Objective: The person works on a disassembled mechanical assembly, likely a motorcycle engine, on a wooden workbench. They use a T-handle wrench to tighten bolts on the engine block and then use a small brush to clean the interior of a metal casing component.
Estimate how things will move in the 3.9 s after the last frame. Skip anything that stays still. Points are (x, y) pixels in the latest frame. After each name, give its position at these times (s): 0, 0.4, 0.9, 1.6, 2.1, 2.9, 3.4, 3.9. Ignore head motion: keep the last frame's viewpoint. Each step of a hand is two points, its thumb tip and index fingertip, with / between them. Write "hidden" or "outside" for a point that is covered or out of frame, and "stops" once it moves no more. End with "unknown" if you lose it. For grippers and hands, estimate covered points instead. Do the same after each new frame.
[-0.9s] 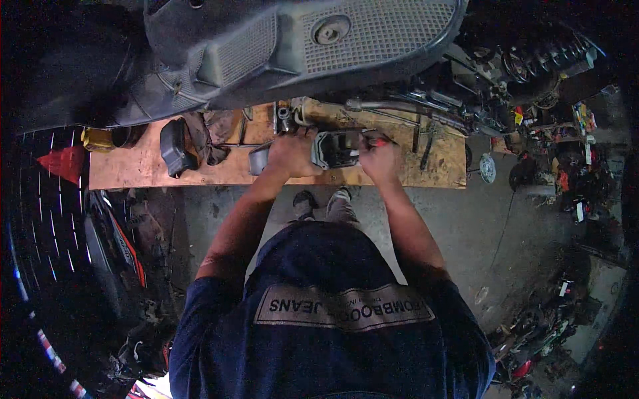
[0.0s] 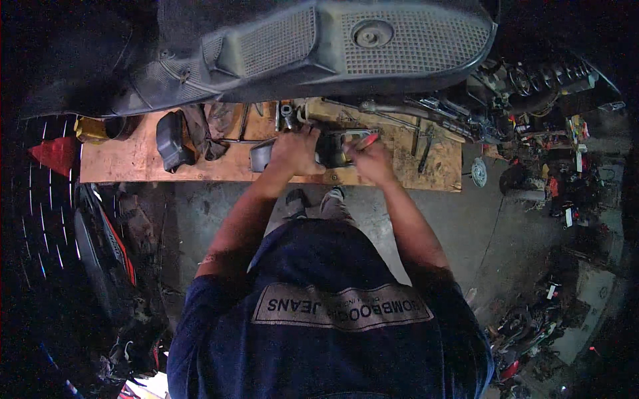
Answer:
small red-handled brush: (361, 144) (357, 148) (365, 150) (369, 147) (399, 149) (385, 167) (357, 198) (422, 162)
left hand: (318, 168)/(312, 129) (321, 167)/(315, 127) (319, 164)/(315, 123) (319, 167)/(314, 122) (321, 167)/(315, 122) (318, 164)/(314, 123) (333, 142)/(335, 144) (334, 147)/(337, 139)
right hand: (345, 148)/(353, 147) (353, 148)/(362, 148) (362, 153)/(360, 140) (360, 147)/(359, 142) (390, 142)/(392, 138) (373, 166)/(376, 158) (351, 193)/(350, 187) (406, 153)/(406, 152)

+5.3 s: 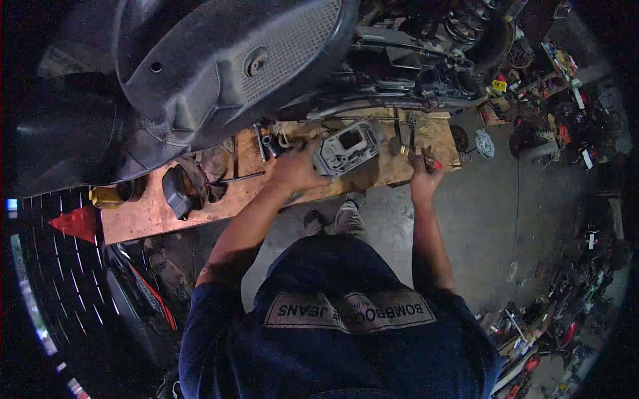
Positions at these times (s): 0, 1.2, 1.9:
small red-handled brush: (420, 158) (325, 151) (403, 143)
left hand: (328, 181)/(318, 139) (285, 201)/(263, 164) (205, 170)/(198, 174)
right hand: (417, 153)/(419, 150) (323, 155)/(326, 157) (417, 143)/(410, 144)

